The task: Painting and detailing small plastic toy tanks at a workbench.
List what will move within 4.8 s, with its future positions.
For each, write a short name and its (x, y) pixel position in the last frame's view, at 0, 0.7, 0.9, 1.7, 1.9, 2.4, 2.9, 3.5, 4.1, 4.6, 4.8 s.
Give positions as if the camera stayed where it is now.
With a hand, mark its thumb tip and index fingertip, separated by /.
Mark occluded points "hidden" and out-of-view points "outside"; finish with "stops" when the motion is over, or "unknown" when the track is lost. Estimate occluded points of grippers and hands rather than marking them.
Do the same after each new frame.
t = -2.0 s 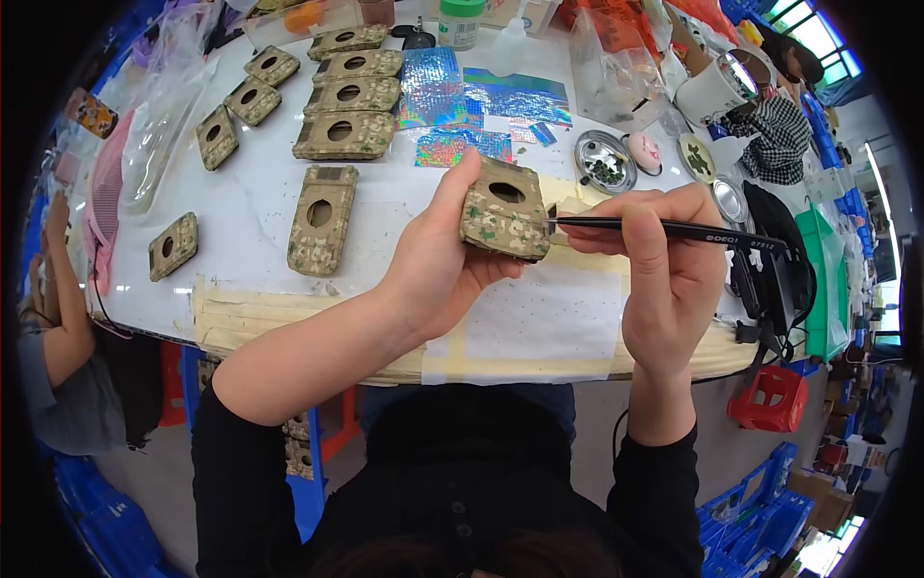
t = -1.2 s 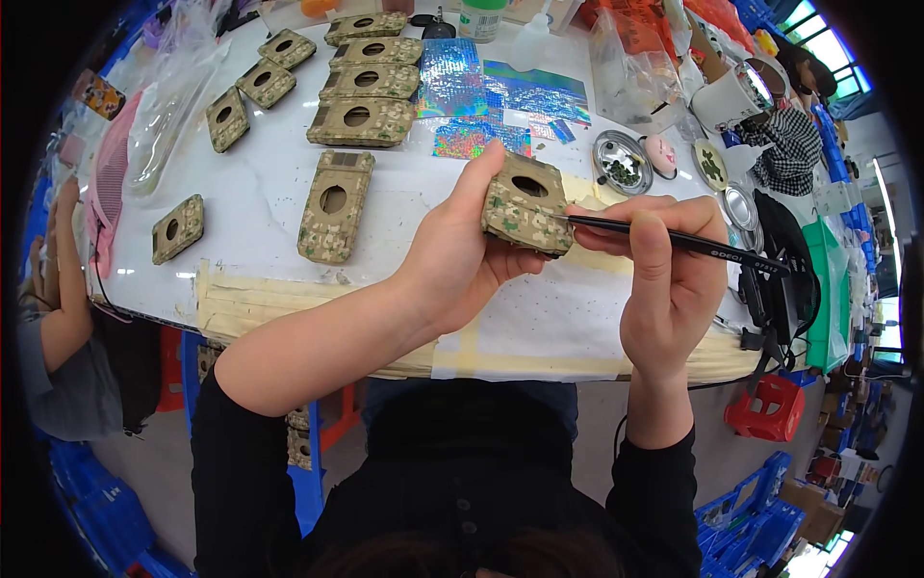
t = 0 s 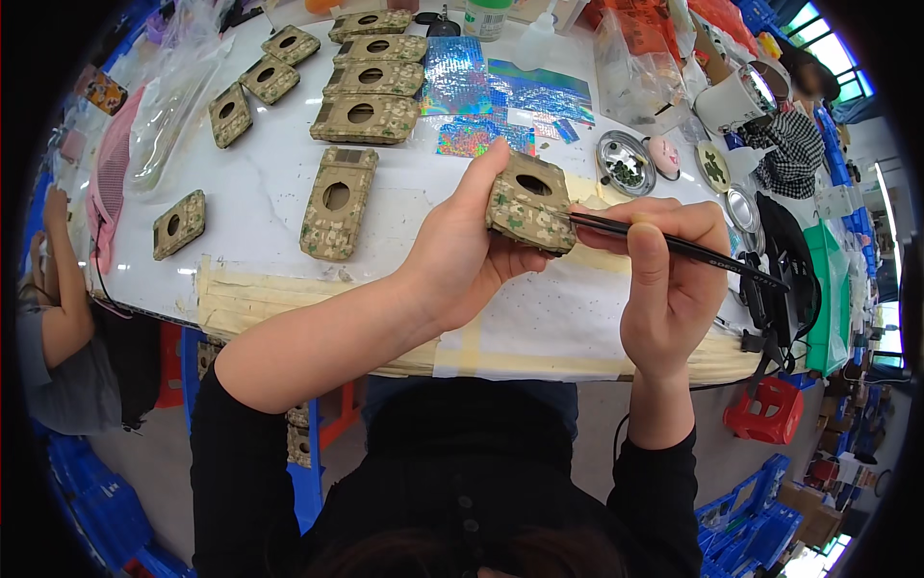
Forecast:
black tweezers: (679, 246) (677, 239) (674, 252) (630, 306) (639, 301) (635, 306) (636, 308) (694, 273) (701, 289) (683, 265) (682, 263)
thin glue applicator stick: hidden hidden hidden hidden hidden hidden hidden (627, 229) (659, 223) (607, 225) (609, 224)
left hand: (493, 138)/(551, 186) (500, 139)/(553, 181) (500, 140)/(553, 182) (501, 146)/(551, 182) (504, 143)/(553, 181) (503, 144)/(552, 181) (507, 145)/(552, 181) (499, 142)/(548, 178) (498, 147)/(550, 181) (512, 153)/(568, 198) (518, 150)/(569, 202)
right hand: (634, 232)/(644, 221) (645, 229)/(653, 214) (624, 238)/(646, 225) (551, 275)/(601, 257) (557, 279)/(607, 256) (555, 279)/(605, 256) (564, 290)/(610, 257) (667, 226)/(673, 215) (670, 234)/(686, 229) (646, 218)/(641, 214) (658, 215)/(640, 209)

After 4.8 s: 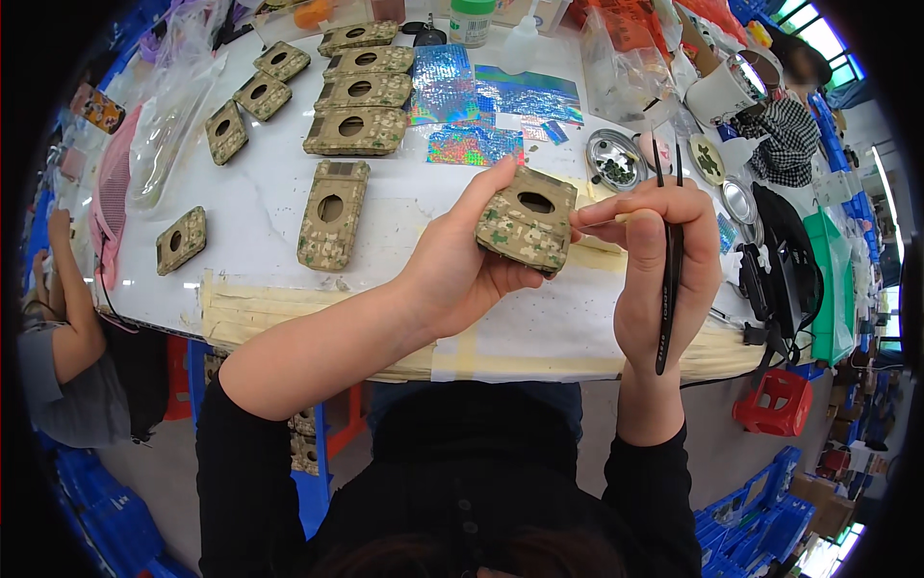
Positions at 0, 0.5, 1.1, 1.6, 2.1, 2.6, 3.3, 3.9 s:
camouflage toy tank hull: (527, 221) (527, 222) (513, 194) (500, 169) (497, 167) (498, 169) (499, 168) (523, 212)
black tweezers: (670, 257) (664, 254) (692, 259) (684, 289) (602, 312) (595, 304) (597, 305) (689, 252)
thin glue applicator stick: (592, 223) (587, 220) (638, 213) (613, 219) (613, 219) (613, 219) (613, 219) hidden
left hand: (503, 154)/(558, 202) (504, 155)/(559, 204) (478, 138)/(545, 170) (464, 115)/(530, 145) (451, 119)/(519, 143) (451, 118)/(522, 143) (449, 117)/(520, 140) (509, 146)/(571, 202)
right hand: (642, 211)/(625, 205) (634, 210)/(620, 204) (670, 209)/(675, 216) (676, 272)/(693, 215) (562, 297)/(570, 280) (555, 287)/(563, 285) (559, 284)/(566, 285) (663, 252)/(655, 234)

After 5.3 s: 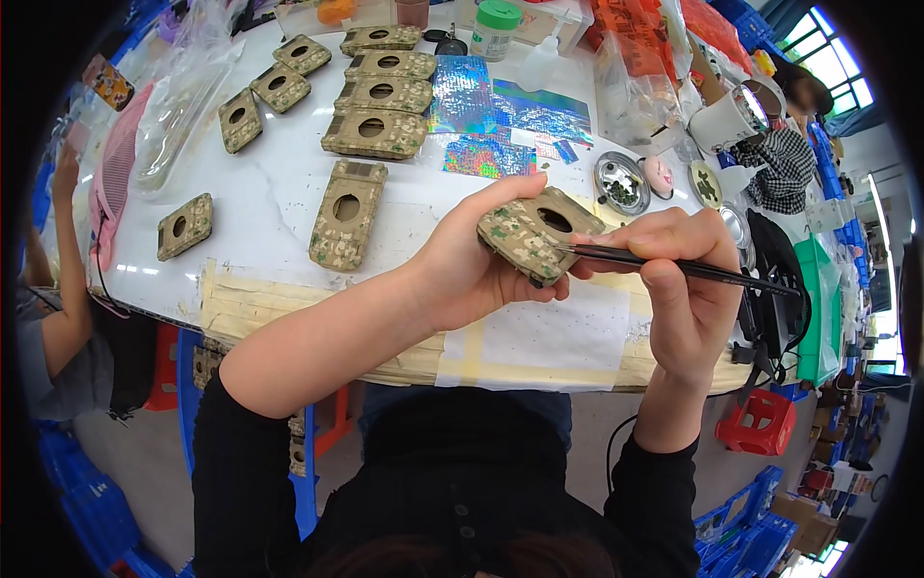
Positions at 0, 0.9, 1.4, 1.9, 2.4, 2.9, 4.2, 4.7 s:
camouflage toy tank hull: (540, 234) (538, 235) (537, 234) (539, 234) (538, 234) (538, 234) (539, 236) (526, 208)
black tweezers: (681, 266) (679, 264) (678, 264) (679, 264) (676, 261) (677, 263) (677, 264) (703, 263)
left hand: (534, 171)/(587, 228) (533, 171)/(585, 229) (535, 171)/(585, 227) (533, 170)/(586, 229) (534, 170)/(582, 231) (534, 170)/(582, 231) (534, 172)/(584, 234) (500, 147)/(550, 177)
right hand: (648, 266)/(636, 245) (652, 264)/(637, 244) (649, 266)/(635, 245) (649, 264)/(639, 247) (647, 260)/(637, 243) (652, 261)/(639, 245) (653, 263)/(640, 246) (708, 268)/(692, 226)

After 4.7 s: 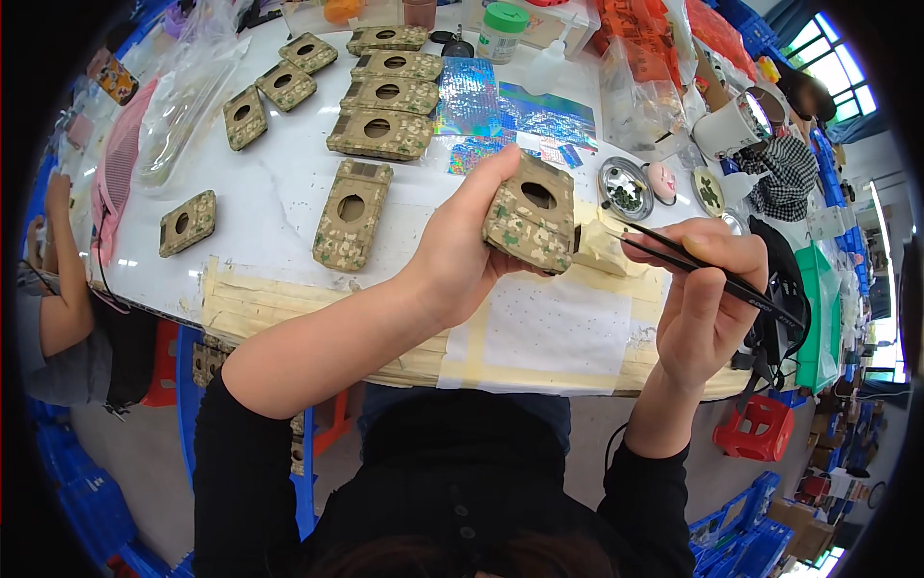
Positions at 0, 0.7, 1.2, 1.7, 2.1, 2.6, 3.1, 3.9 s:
camouflage toy tank hull: (531, 212) (542, 196) (279, 199) (298, 206) (296, 200) (310, 173) (152, 365) (207, 408)
camouflage toy tank hull: (352, 215) (352, 215) (352, 215) (352, 215) (352, 215) (368, 188) (173, 371) (215, 413)
black tweezers: (706, 270) (740, 272) (740, 286) (734, 282) (731, 289) (727, 292) (740, 306) (758, 328)
left hand: (507, 150)/(556, 181) (512, 129)/(542, 119) (269, 169)/(272, 165) (291, 178)/(279, 172) (304, 216)/(309, 200) (399, 219)/(351, 195) (181, 388)/(162, 398) (221, 418)/(211, 425)
right hand: (712, 276)/(696, 233) (740, 265)/(728, 228) (744, 270)/(730, 230) (733, 259)/(718, 228) (732, 266)/(717, 227) (723, 262)/(707, 227) (747, 265)/(726, 228) (773, 311)/(753, 265)

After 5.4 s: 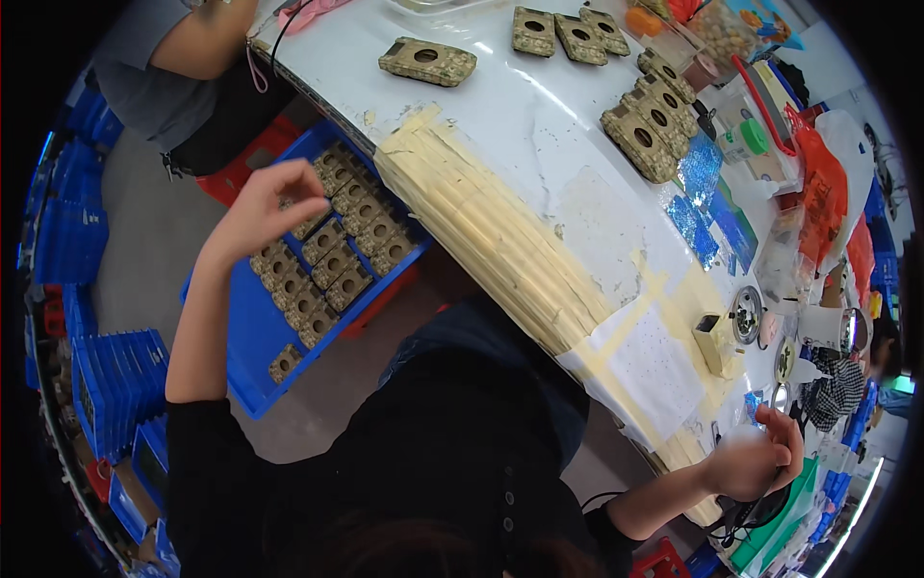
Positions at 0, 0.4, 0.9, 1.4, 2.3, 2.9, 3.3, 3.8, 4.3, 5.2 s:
camouflage toy tank hull: (427, 61) (420, 61) (669, 294) (743, 278) (706, 274) (705, 307) (707, 307) (707, 301) (707, 296) (717, 277)
black tweezers: hidden (735, 517) (711, 396) (762, 426) (745, 389) (768, 387) (764, 384) (767, 398) (769, 409) (711, 436)
left hand: (322, 206)/(313, 199) (388, 80)/(413, 34) (650, 315)/(718, 218) (755, 231)/(762, 265) (717, 228)/(725, 255) (728, 259)/(728, 276) (728, 261)/(729, 277) unknown
right hand: (786, 461)/(787, 427) (751, 507)/(759, 471) (646, 371)/(706, 373) (766, 387)/(766, 396) (740, 356)/(753, 357) (756, 350)/(765, 349) (751, 345)/(759, 349) unknown

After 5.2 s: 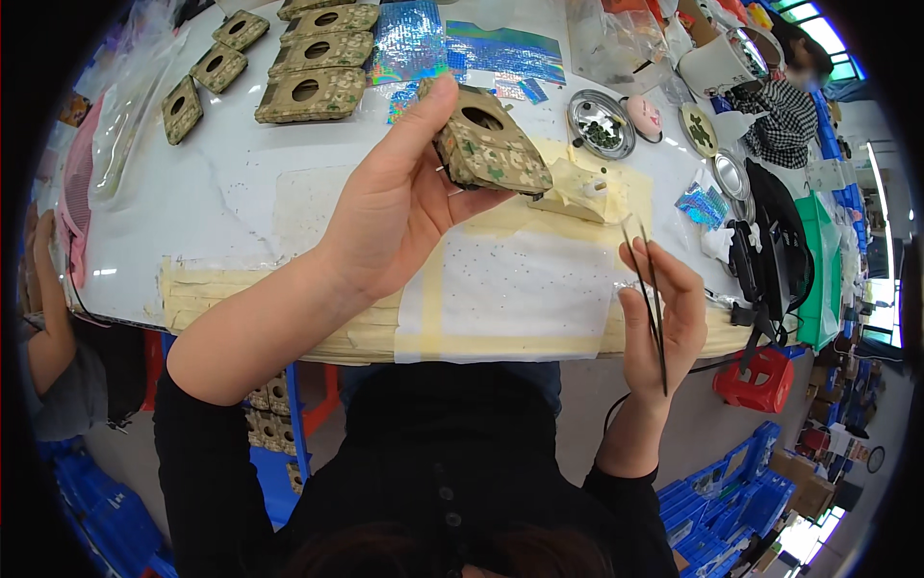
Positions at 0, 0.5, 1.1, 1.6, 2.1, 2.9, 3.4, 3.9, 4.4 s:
black tweezers: (651, 306) (604, 272) (593, 270) (593, 271) (593, 272) (598, 272) (684, 253) (656, 214) (647, 213)
right hand: (624, 289)/(652, 249) (565, 260)/(568, 256) (550, 258)/(556, 256) (553, 259)/(558, 255) (551, 260)/(557, 258) (557, 261)/(560, 256) (647, 233)/(648, 218) (585, 185)/(584, 174) (572, 186)/(575, 174)

